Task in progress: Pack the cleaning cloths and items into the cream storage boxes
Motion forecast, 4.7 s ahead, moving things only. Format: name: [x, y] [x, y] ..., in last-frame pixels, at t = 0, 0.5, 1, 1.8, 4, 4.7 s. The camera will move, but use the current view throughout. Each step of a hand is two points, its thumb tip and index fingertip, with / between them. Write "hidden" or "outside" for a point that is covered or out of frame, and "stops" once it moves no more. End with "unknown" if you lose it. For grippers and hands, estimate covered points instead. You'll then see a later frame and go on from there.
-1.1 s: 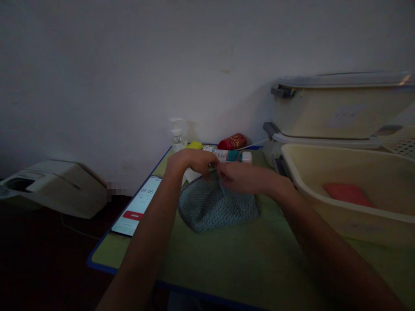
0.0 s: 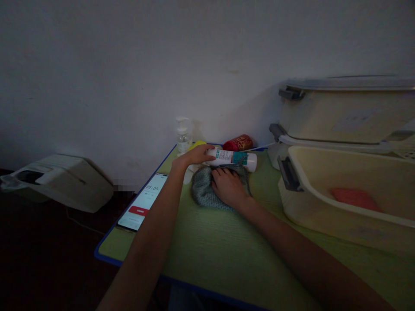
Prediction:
rolled red cloth in printed wrapper: [239, 143] [239, 143] [244, 143] [240, 136] [225, 179] [240, 191]
left hand: [213, 158]/[215, 148] [216, 157]/[215, 148] [244, 139]/[231, 135] [241, 146]/[233, 136] [215, 179]/[223, 174] [229, 188]/[237, 185]
right hand: [213, 180]/[212, 177] [214, 181]/[213, 179] [214, 181]/[211, 176] [213, 180]/[211, 175] [236, 166]/[224, 169] [253, 189]/[242, 181]

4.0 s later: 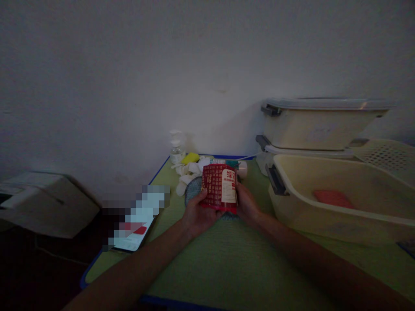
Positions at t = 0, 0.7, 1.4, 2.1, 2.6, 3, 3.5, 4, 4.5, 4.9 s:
rolled red cloth in printed wrapper: [219, 188] [233, 202] [230, 205] [243, 201] [239, 209] [238, 211] [238, 212] [237, 216] [236, 216] [239, 214]
left hand: [210, 189]/[217, 184] [223, 196]/[230, 194] [223, 196]/[230, 199] [226, 204]/[217, 185] [231, 207]/[225, 186] [231, 208]/[226, 187] [231, 209]/[227, 187] [230, 209]/[236, 207] [230, 197]/[230, 207] [222, 204]/[233, 190]
right hand: [229, 175]/[218, 179] [245, 196]/[235, 190] [237, 224]/[242, 184] [251, 195]/[245, 184] [243, 205]/[237, 187] [243, 207]/[236, 189] [244, 212]/[235, 191] [240, 222]/[232, 193] [240, 222]/[232, 193] [243, 208]/[234, 191]

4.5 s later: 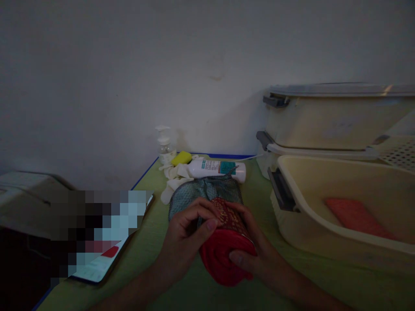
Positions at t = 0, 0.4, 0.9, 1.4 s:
rolled red cloth in printed wrapper: [227, 242] [232, 237] [228, 228] [229, 236]
left hand: [219, 217]/[220, 229] [208, 227]/[226, 203] [209, 216]/[218, 193] [234, 278]/[221, 201]
right hand: [232, 252]/[225, 205] [237, 231]/[228, 201] [229, 282]/[229, 196] [231, 273]/[229, 212]

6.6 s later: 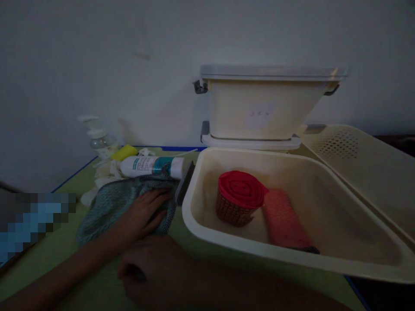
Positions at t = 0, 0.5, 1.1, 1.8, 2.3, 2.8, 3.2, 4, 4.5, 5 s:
grey-green cleaning cloth: [123, 206] [121, 206] [120, 216] [120, 208] [127, 198] [139, 187] [140, 185] [138, 192] stops
left hand: [164, 209]/[172, 198] [157, 219]/[165, 218] [158, 233]/[160, 233] [149, 245]/[151, 237] [134, 211]/[150, 201] [153, 216]/[163, 194] [154, 213]/[164, 191] [148, 215]/[159, 184] [149, 134]/[157, 98] [192, 33]/[199, 41]
right hand: [125, 286]/[121, 286] [130, 284]/[124, 291] [136, 286]/[124, 298] unknown

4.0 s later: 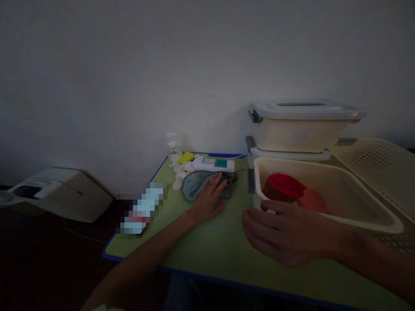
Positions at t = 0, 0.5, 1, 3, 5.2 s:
white box lid with grey handle: [305, 107] [305, 107] [305, 107] [312, 105] [314, 94]
left hand: [219, 201]/[226, 181] [227, 150]/[232, 129] [260, 97]/[261, 98] [271, 99]/[269, 101] [267, 88]/[269, 90]
right hand: [256, 235]/[248, 232] [323, 128]/[315, 127] [362, 94]/[364, 115] [345, 104]/[353, 100] [354, 101]/[363, 88]

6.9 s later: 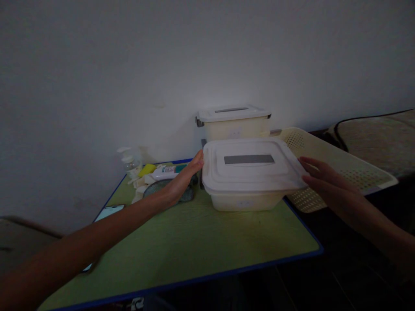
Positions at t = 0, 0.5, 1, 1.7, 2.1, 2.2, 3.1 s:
white box lid with grey handle: [250, 162] [247, 170] stops
left hand: [204, 159]/[204, 148] [207, 166]/[204, 158] [209, 173]/[210, 162] [207, 176]/[209, 172] stops
right hand: [302, 174]/[299, 159] [291, 179]/[289, 169] [287, 190]/[286, 170] [290, 177]/[286, 175] [289, 176]/[287, 172] [289, 176]/[287, 172] [293, 177]/[292, 169]

